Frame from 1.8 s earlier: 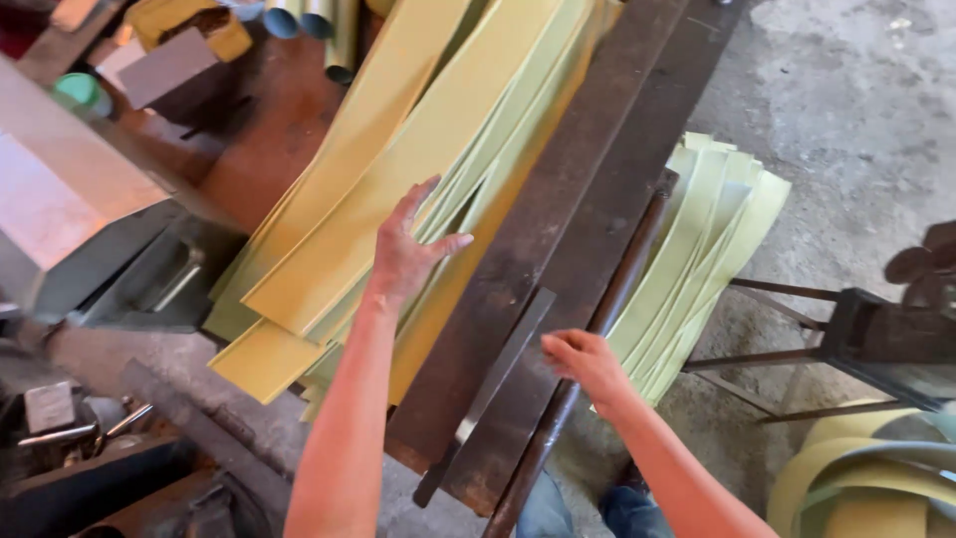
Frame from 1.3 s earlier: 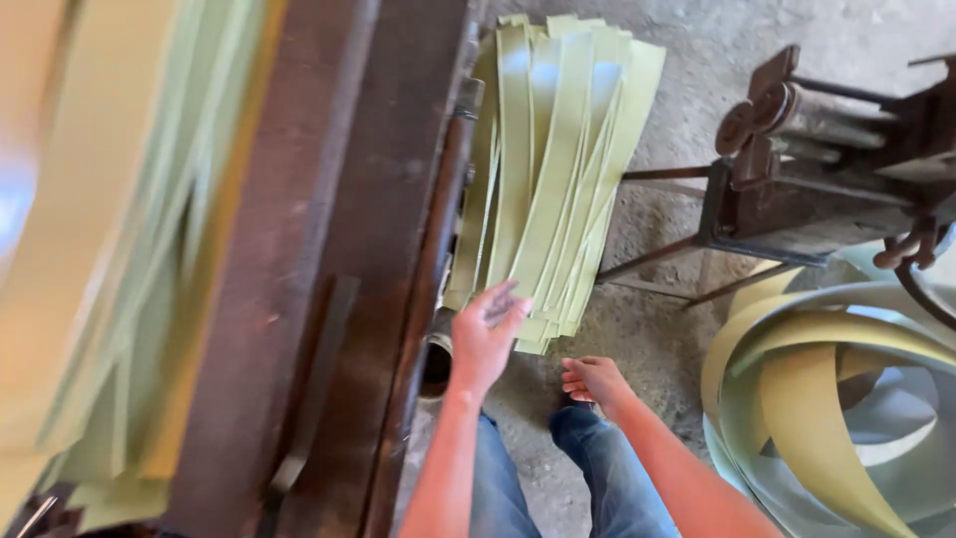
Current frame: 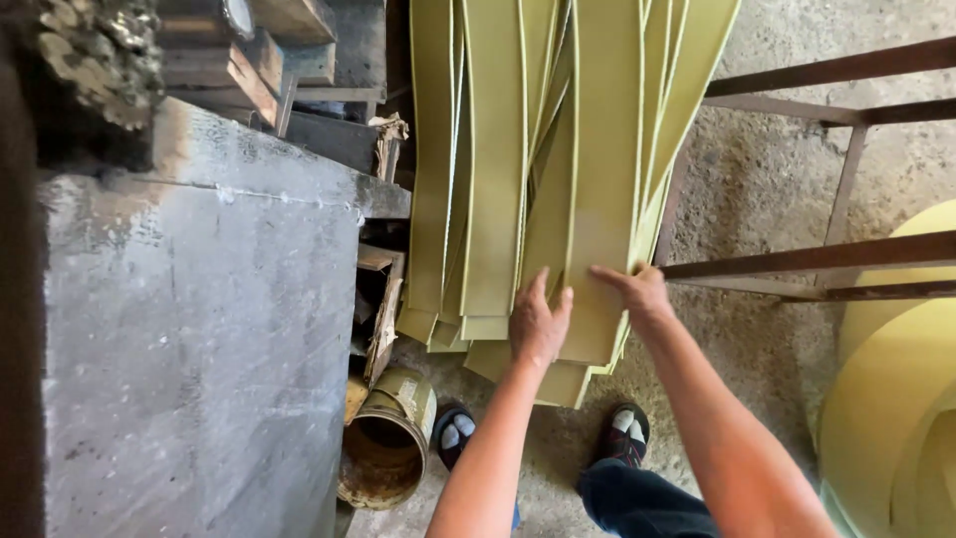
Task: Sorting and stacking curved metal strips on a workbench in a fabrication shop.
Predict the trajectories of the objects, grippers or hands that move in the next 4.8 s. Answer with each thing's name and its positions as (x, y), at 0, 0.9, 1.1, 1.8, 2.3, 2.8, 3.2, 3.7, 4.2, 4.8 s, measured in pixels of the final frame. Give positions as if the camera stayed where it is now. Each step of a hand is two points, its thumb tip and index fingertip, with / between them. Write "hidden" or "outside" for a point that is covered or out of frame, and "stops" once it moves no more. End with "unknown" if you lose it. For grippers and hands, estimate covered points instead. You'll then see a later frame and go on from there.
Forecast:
bundle of curved yellow-green metal strips: (612, 142) (643, 137) (659, 132) (706, 81) outside hidden hidden hidden hidden hidden
left hand: (568, 294)/(543, 271) (638, 253)/(578, 232) (651, 252)/(583, 218) (689, 269)/(626, 182) unknown
right hand: (594, 271)/(608, 268) (649, 232)/(643, 251) (664, 226)/(646, 250) (711, 157)/(634, 174) (872, 248)/(727, 258) unknown

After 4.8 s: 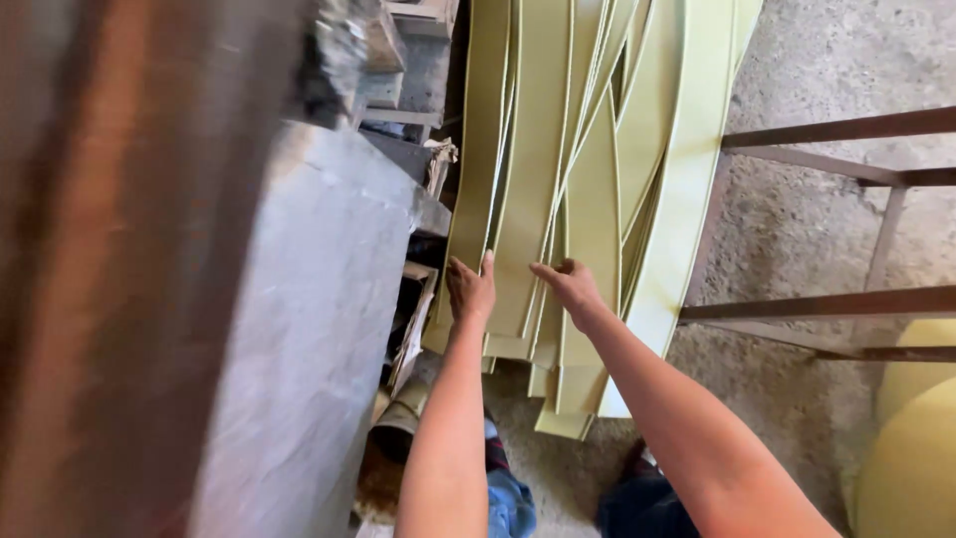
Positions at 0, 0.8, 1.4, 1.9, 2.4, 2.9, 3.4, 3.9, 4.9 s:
bundle of curved yellow-green metal strips: (515, 149) (557, 145) (648, 122) hidden hidden hidden hidden hidden hidden
left hand: (489, 253)/(449, 255) (502, 225)/(460, 228) (628, 193)/(530, 185) outside/(689, 192) unknown
right hand: (534, 265)/(552, 267) (560, 234)/(557, 241) (669, 200)/(667, 202) outside/(940, 276) unknown

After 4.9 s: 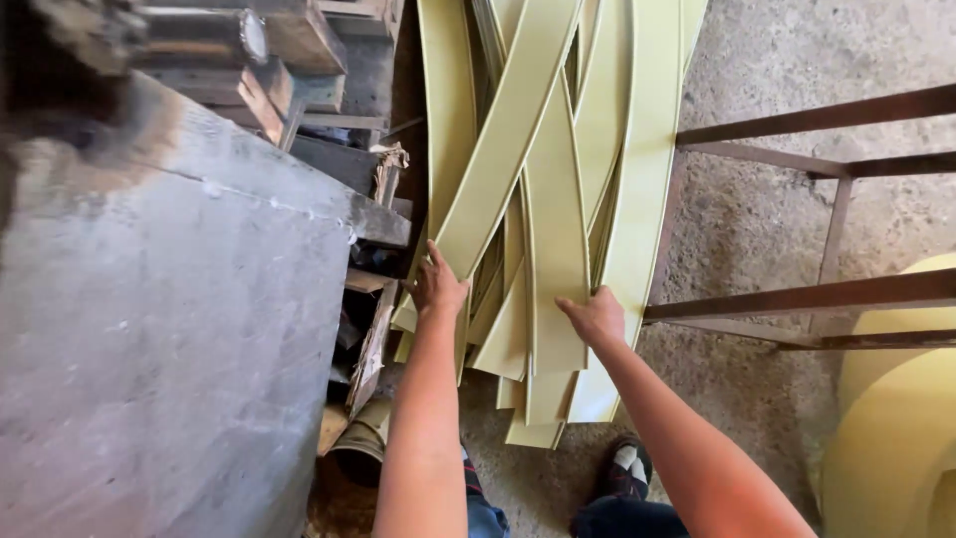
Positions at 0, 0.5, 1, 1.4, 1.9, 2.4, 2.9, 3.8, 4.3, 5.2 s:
bundle of curved yellow-green metal strips: (553, 179) (554, 184) (541, 196) (612, 212) (598, 210) (600, 217) (600, 228) (612, 217) (598, 216) (659, 152)
left hand: (468, 282)/(424, 238) (485, 262)/(427, 234) (500, 230)/(466, 254) (601, 268)/(562, 273) (584, 275)/(510, 258) (585, 259)/(548, 275) (593, 255)/(528, 225) (581, 265)/(570, 269) (558, 277)/(557, 275) (665, 255)/(617, 183)
right hand: (559, 301)/(597, 298) (548, 305)/(575, 295) (527, 267)/(539, 286) (613, 288)/(621, 300) (609, 294)/(620, 315) (629, 285)/(624, 308) (640, 280)/(626, 294) (640, 289)/(619, 292) (675, 247)/(636, 261) (602, 254)/(608, 250)

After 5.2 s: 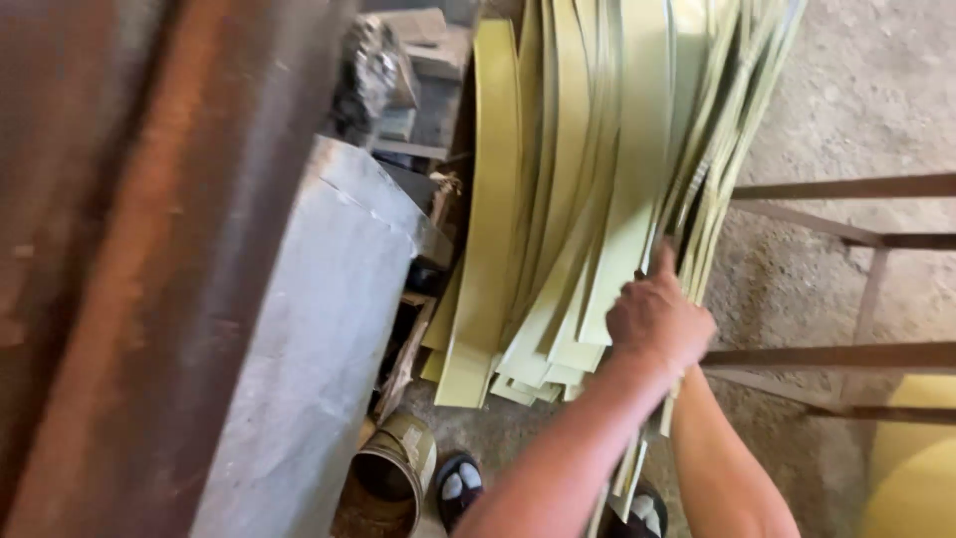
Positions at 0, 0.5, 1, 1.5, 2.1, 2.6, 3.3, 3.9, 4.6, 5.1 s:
bundle of curved yellow-green metal strips: (702, 209) (716, 205) (816, 139) outside outside outside outside outside outside hidden
left hand: (696, 309)/(652, 232) (724, 324)/(688, 245) (880, 358)/(808, 205) unknown
right hand: (629, 300)/(635, 297) (673, 312)/(657, 270) (772, 244)/(736, 190) (877, 231)/(633, 153) unknown

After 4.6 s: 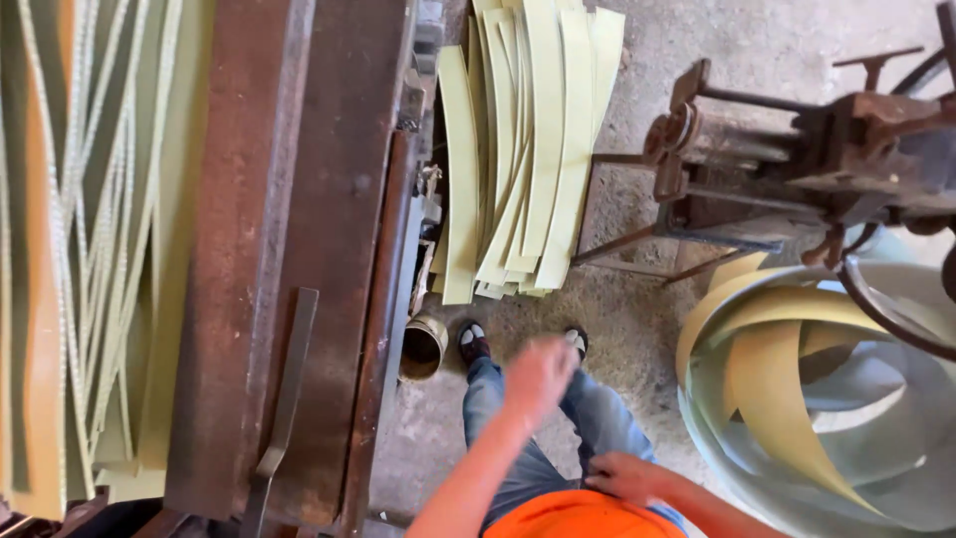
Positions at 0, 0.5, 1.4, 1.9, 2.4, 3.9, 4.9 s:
bundle of curved yellow-green metal strips: (545, 149) (545, 149) (515, 182) (522, 185) (516, 187) (510, 172) (519, 175)
single curved yellow-green metal strip: hidden hidden hidden hidden hidden (453, 212) (494, 151)
left hand: (573, 357)/(567, 352) (511, 324)/(498, 331) (495, 208)/(462, 209) (501, 201)/(477, 214) (503, 209)/(474, 205) (497, 202)/(466, 182) (490, 195)/(487, 192)
right hand: (587, 483)/(601, 482) (555, 350)/(560, 360) (510, 257)/(534, 257) (533, 211)/(543, 227) (529, 210)/(523, 212) (520, 204)/(512, 202) (527, 209)/(514, 202)

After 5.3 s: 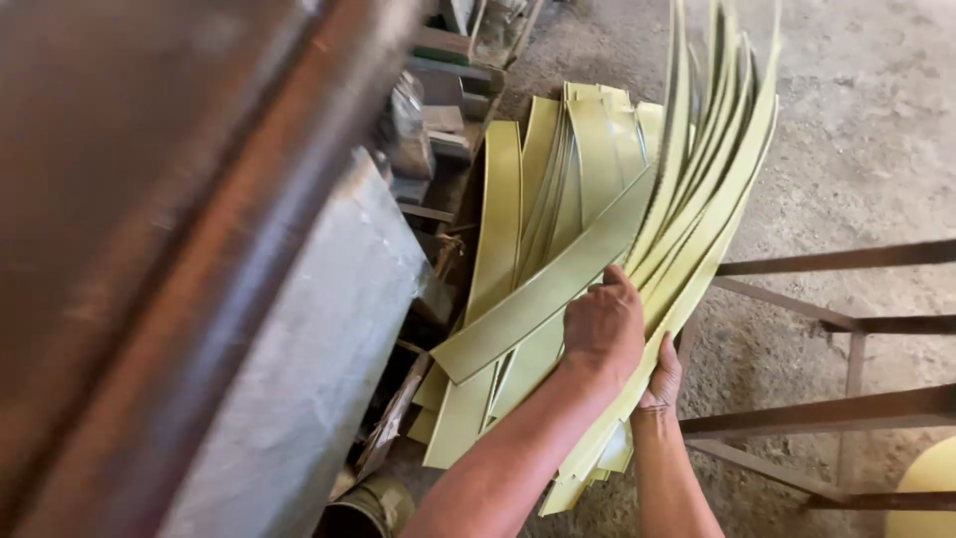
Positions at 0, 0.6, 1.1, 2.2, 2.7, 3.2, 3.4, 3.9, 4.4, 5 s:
bundle of curved yellow-green metal strips: (672, 254) (813, 130) outside outside outside outside outside outside hidden hidden
single curved yellow-green metal strip: (556, 276) (556, 276) (556, 276) (556, 276) (556, 276) (556, 276) (556, 276) (556, 276) (556, 276) (584, 413)
left hand: (620, 301)/(606, 287) (918, 318)/(828, 251) unknown
right hand: (667, 335)/(643, 316) (887, 348)/(748, 285) (815, 251)/(620, 217) unknown

